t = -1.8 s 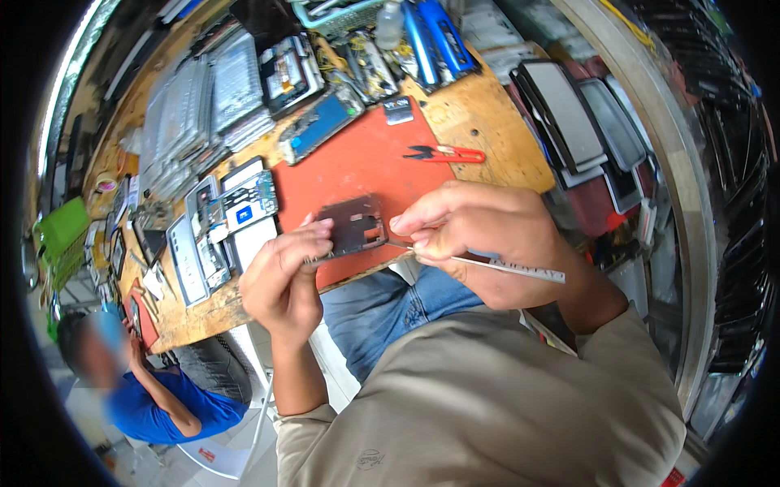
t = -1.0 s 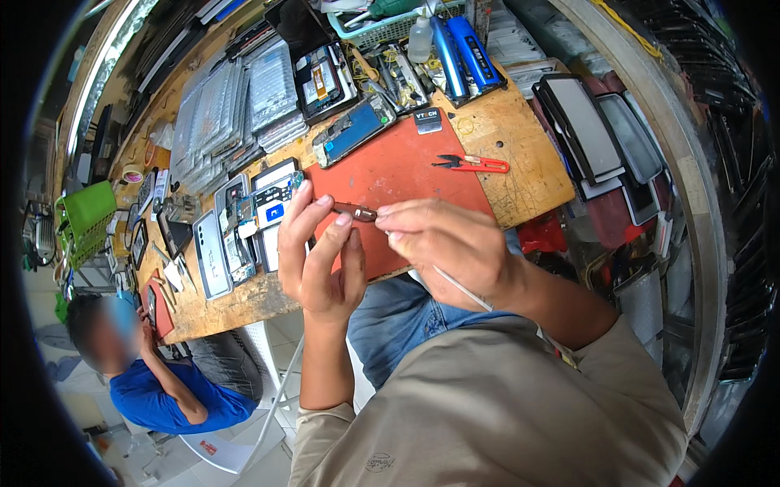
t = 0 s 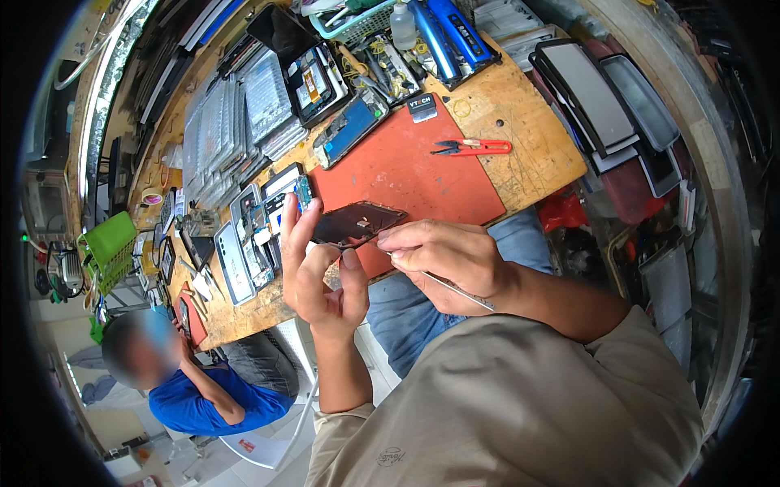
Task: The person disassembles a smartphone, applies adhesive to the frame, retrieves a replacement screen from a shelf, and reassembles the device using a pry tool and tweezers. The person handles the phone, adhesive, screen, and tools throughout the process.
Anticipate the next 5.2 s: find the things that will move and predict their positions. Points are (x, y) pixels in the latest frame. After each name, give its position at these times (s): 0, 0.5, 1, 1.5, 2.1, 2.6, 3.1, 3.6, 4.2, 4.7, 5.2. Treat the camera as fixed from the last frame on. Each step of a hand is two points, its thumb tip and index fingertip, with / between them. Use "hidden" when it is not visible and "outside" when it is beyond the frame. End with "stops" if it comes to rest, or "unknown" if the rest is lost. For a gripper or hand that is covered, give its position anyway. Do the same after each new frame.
flat metal pry tool: (440, 281) (437, 291) (443, 286) (456, 282) (445, 269) (442, 270) (441, 274) (438, 274) (444, 259) (444, 244) (448, 240)
left hand: (348, 243)/(335, 246) (350, 253)/(338, 257) (354, 264)/(342, 262) (344, 266)/(335, 262) (355, 258)/(344, 254) (359, 265)/(347, 262) (358, 265)/(342, 268) (358, 266)/(343, 269) (357, 259)/(340, 260) (357, 236)/(343, 237) (359, 237)/(347, 238)
right hand: (399, 261)/(404, 256) (393, 269)/(394, 262) (407, 265)/(410, 261) (424, 259)/(428, 258) (412, 255)/(413, 246) (415, 253)/(417, 248) (419, 258)/(419, 251) (414, 255)/(416, 251) (421, 238)/(426, 238) (421, 230)/(427, 226) (424, 230)/(427, 224)

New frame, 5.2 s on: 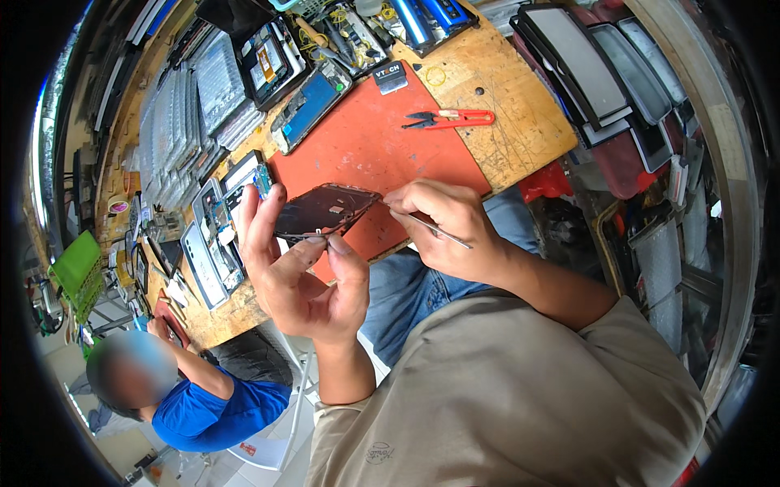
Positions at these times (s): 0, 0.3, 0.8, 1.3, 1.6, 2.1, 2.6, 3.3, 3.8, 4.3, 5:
black phone screen panel: (323, 212) (323, 210) (316, 171) (309, 179) (324, 176) (329, 173) (332, 162) (340, 159) (351, 156) (351, 158) (333, 163)
flat metal pry tool: (427, 224) (411, 222) (452, 161) (353, 110) (349, 86) (274, 68) (276, 53) (297, 38) (282, 46) (297, 39) (291, 22)
left hand: (326, 232)/(311, 236) (333, 229)/(318, 232) (286, 198)/(258, 201) (257, 182)/(253, 165) (304, 154)/(275, 143) (314, 142)/(284, 139) (323, 123)/(287, 123) (338, 116)/(294, 110) (347, 115)/(306, 105) (342, 117)/(305, 108) (320, 128)/(281, 124)
right hand: (399, 214)/(402, 208) (398, 209)/(395, 205) (398, 161)/(401, 155) (296, 137)/(302, 139) (296, 126)/(302, 122) (261, 112)/(271, 102) (267, 92)/(294, 79) (277, 79)/(306, 76) (296, 87)/(321, 69) (313, 91)/(332, 75) (274, 65)/(295, 63)

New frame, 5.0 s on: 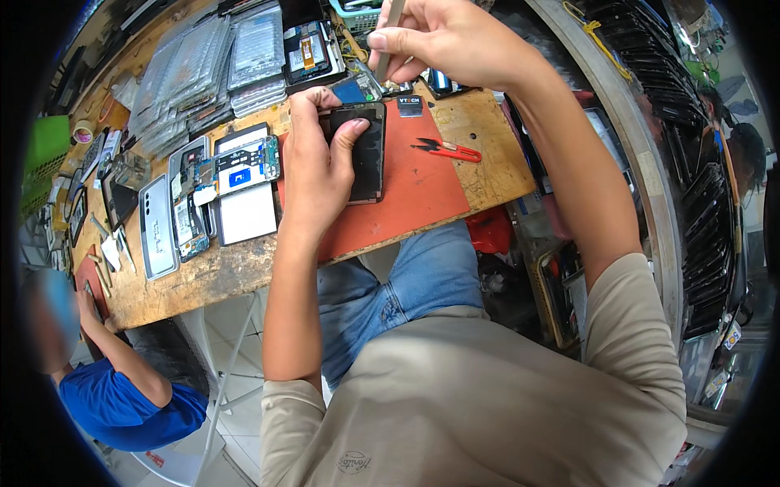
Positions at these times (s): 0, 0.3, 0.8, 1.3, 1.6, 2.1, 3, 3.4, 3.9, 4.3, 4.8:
black phone screen panel: (357, 151) (360, 154) (364, 154) (356, 154) (356, 155) (356, 158) (356, 161) (362, 163) (364, 162) (368, 162) (371, 164)
flat metal pry tool: (390, 27) (365, 44) (368, 43) (412, 48) (442, 74) (447, 113) (417, 164) (425, 171) (433, 185) (427, 195) (417, 192)
left hand: (357, 119)/(329, 101) (362, 122)/(333, 103) (367, 123)/(340, 104) (357, 120)/(334, 102) (354, 126)/(332, 105) (352, 126)/(330, 107) (338, 110)/(330, 121) (349, 114)/(340, 123) (355, 114)/(346, 123) (360, 117)/(350, 125) (363, 121)/(353, 125)
right hand: (362, 50)/(370, 58) (341, 69)/(353, 76) (352, 79)/(377, 79) (379, 79)/(386, 83) (398, 88)/(400, 88) (409, 112)/(405, 113) (380, 179)/(383, 178) (392, 182)/(394, 183) (395, 191)/(396, 193) (396, 196)/(396, 197) (388, 199)/(396, 199)

